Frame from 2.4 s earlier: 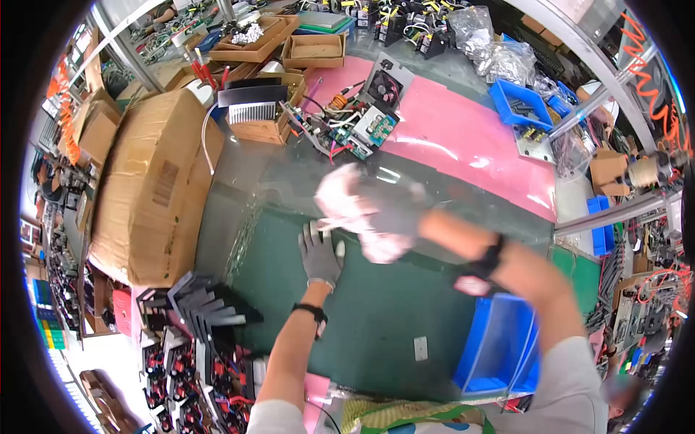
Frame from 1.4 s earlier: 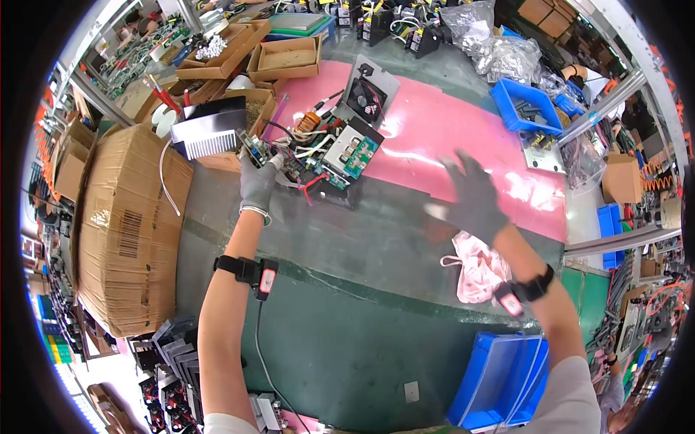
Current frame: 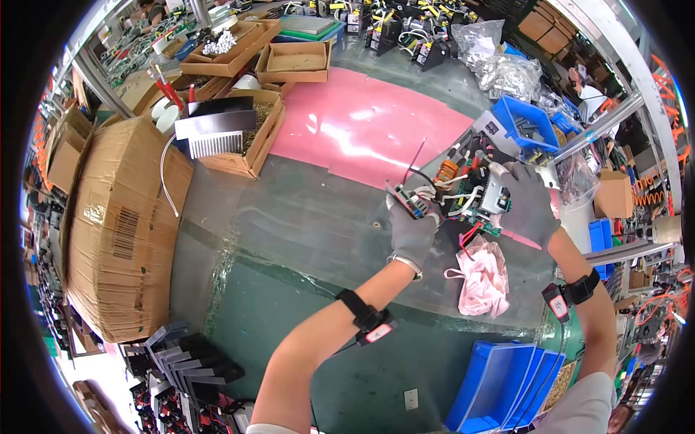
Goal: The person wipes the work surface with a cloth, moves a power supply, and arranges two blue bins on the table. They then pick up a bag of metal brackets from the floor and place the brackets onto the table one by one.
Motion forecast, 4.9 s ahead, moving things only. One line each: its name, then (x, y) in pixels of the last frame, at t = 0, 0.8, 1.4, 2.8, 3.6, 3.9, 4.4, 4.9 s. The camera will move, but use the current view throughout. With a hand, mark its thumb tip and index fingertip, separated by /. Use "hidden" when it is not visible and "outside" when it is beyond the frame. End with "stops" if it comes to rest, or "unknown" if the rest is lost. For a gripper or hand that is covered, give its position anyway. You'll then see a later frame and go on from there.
pink cloth: (482, 278) (481, 279) (207, 196) (317, 165) (379, 172) (375, 268) (253, 261) (223, 248)
left hand: (433, 211)/(398, 193) (283, 255)/(262, 233) (265, 268)/(257, 246) (266, 262)/(253, 243) (268, 263)/(256, 242) (263, 263)/(251, 244) (270, 287)/(253, 274) outside
right hand: (503, 214)/(498, 170) (474, 296)/(483, 267) (191, 217)/(189, 200) (316, 165)/(321, 152) (368, 168)/(383, 151) (389, 263)/(398, 235) (276, 262)/(264, 253) (226, 243)/(218, 228)

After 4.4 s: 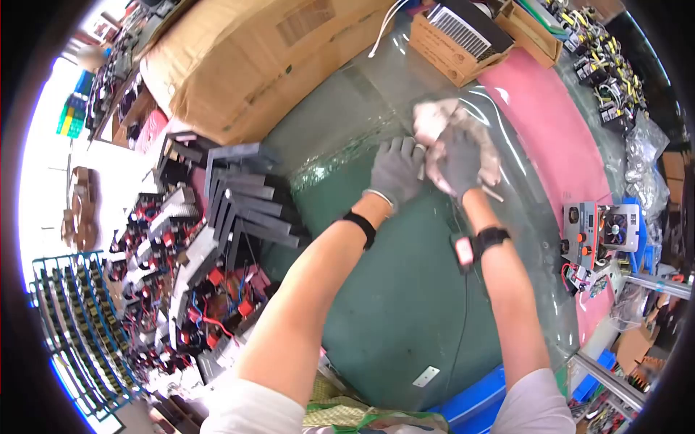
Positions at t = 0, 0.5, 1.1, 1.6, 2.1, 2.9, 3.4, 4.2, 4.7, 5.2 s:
pink cloth: (454, 146) (410, 108) (389, 283) (344, 172) (372, 171) (506, 226) (433, 324) (520, 310) (433, 326) (368, 281)
stack of black metal brackets: (250, 204) (250, 204) (246, 200) (234, 174) (224, 168) (275, 181) stops
small metal plate: (426, 376) (426, 376) (426, 376) (426, 376) (426, 376) (426, 376) (426, 376) (431, 371) (353, 421) (308, 431)
left hand: (435, 181)/(429, 156) outside (270, 239)/(294, 194) (209, 159)/(219, 135) (195, 151)/(194, 125) (296, 209)/(302, 158) (414, 297)/(444, 247) (423, 377)/(441, 365) (360, 427)/(358, 419) outside/(305, 430)
right hand: (444, 164)/(443, 148) (404, 110)/(407, 92) (396, 274)/(392, 260) (340, 187)/(331, 164) (358, 177)/(355, 170) (509, 229)/(514, 214) (433, 329)/(430, 310) (529, 308)/(541, 294) (457, 311)/(463, 293) (374, 284)/(368, 271)

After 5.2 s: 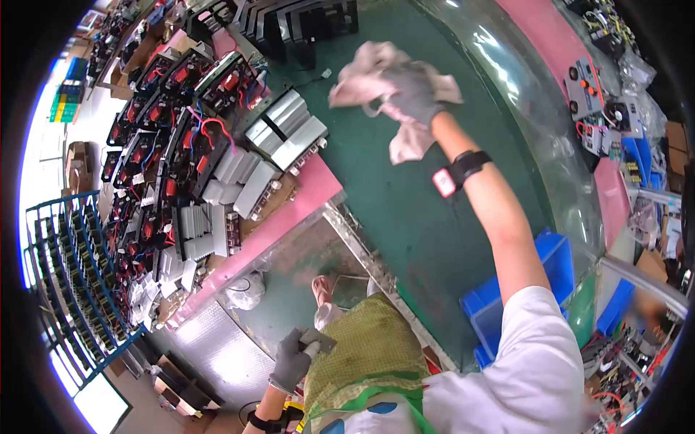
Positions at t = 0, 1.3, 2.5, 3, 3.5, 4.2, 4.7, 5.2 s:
pink cloth: (389, 95) (452, 255) (511, 219) (592, 243) (500, 313) (442, 374) (480, 330) (546, 280)
empty blue bin: (516, 291) (516, 291) (464, 106) (494, 150) (491, 132) stops
empty blue bin: (486, 356) (486, 356) (486, 356) (486, 356) (486, 356) (593, 306) (589, 286) (576, 260)
left hand: (316, 345)/(313, 334) (247, 344)/(249, 337) (416, 98)/(412, 82) (481, 129)/(465, 106) (555, 317)/(553, 303) (598, 272)/(594, 257) (597, 248)/(589, 236) (593, 245)/(585, 235)
right hand: (396, 98)/(388, 85) (433, 274)/(442, 267) (500, 213)/(515, 192) (598, 228)/(606, 235) (510, 298)/(522, 301) (439, 377)/(445, 377) (468, 322)/(497, 316) (547, 249)/(563, 243)

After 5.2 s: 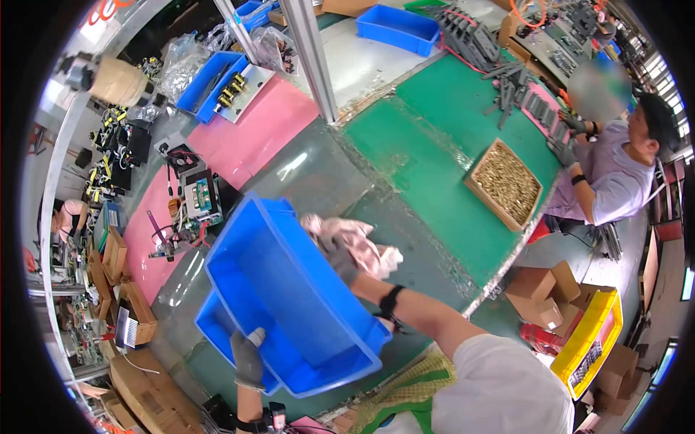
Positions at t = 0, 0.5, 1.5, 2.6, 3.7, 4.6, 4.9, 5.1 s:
pink cloth: (352, 247) (336, 148) (424, 282) (458, 307) (483, 282) (429, 245) stops
empty blue bin: (226, 334) (226, 334) (226, 334) (226, 334) (254, 335) (294, 362) stops
empty blue bin: (291, 295) (296, 267) (375, 328) (384, 301) (374, 280) stops
left hand: (257, 334)/(259, 323) (261, 300)/(257, 290) (336, 352)/(334, 343) (359, 327)/(357, 323) (264, 379)/(259, 381) (155, 294)/(168, 297) (151, 244)/(163, 247) (156, 247)/(160, 247)
right hand: (314, 270)/(305, 247) (306, 155)/(313, 134) (408, 294)/(414, 272) (463, 322)/(464, 306) (499, 279)/(495, 268) (270, 226)/(252, 192) (198, 213)/(180, 186) (196, 209)/(179, 190)

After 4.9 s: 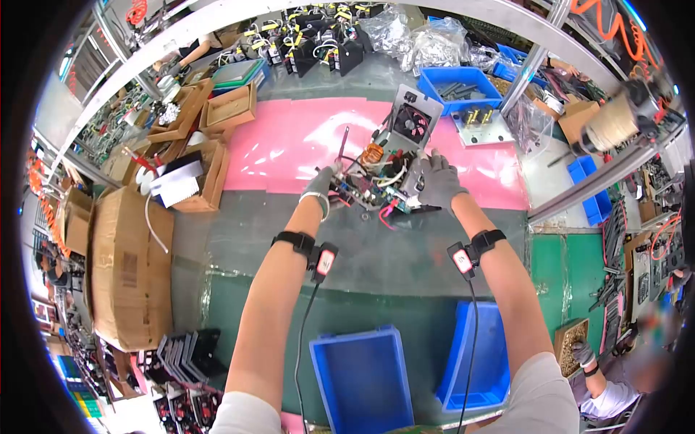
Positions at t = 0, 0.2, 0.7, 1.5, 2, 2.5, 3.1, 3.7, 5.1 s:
open power supply unit: (386, 168) (385, 166) (307, 155) (248, 183) (241, 183) (237, 188) (237, 188) (232, 187) (245, 177)
black square tray: (428, 204) (428, 204) (428, 204) (417, 192) (319, 145) (242, 155) (312, 192) stops
left hand: (336, 162)/(337, 175) (335, 169)/(338, 173) (239, 169)/(247, 169) (200, 222)/(207, 218) (193, 212)/(203, 214) (177, 248)/(193, 252) (229, 262)/(239, 266) (209, 221)/(214, 217) (336, 283)/(327, 271)
right hand: (422, 196)/(426, 157) (419, 189)/(415, 154) (340, 146)/(323, 117) (359, 196)/(373, 177) (306, 182)/(304, 171) (246, 175)/(240, 169) (295, 212)/(294, 182) (251, 174)/(234, 155) (511, 392)/(537, 368)

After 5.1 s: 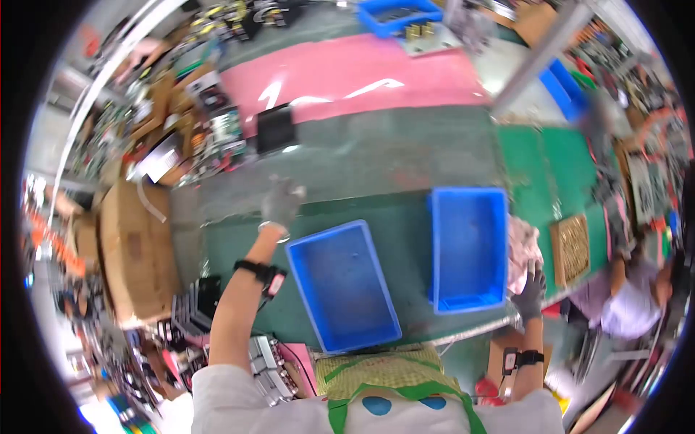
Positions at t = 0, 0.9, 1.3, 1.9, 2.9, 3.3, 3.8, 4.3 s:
pink cloth: (522, 250) (324, 136) (267, 131) (356, 73) (414, 76) (446, 91) (383, 61) (384, 91)
small metal plate: hidden (273, 156) (235, 144) (193, 131) hidden hidden (310, 142) (309, 142)
black square tray: (275, 128) (268, 143) (183, 140) (193, 121) stops
metal jig with brass posts: (429, 39) (429, 39) (429, 39) (429, 39) (429, 39) (446, 60) (419, 38) (418, 39)
left hand: (296, 190)/(288, 184) (267, 172)/(267, 165) (188, 177)/(185, 166) (191, 146)/(189, 142) (318, 119)/(319, 108) (324, 149)/(317, 141) (317, 162)/(309, 157) (316, 162)/(308, 157)
right hand: (511, 292)/(531, 261) (373, 157)/(357, 137) (253, 136)/(248, 122) (355, 80)/(355, 68) (400, 88)/(415, 69) (455, 106)/(459, 93) (399, 69)/(405, 59) (390, 105)/(389, 82)

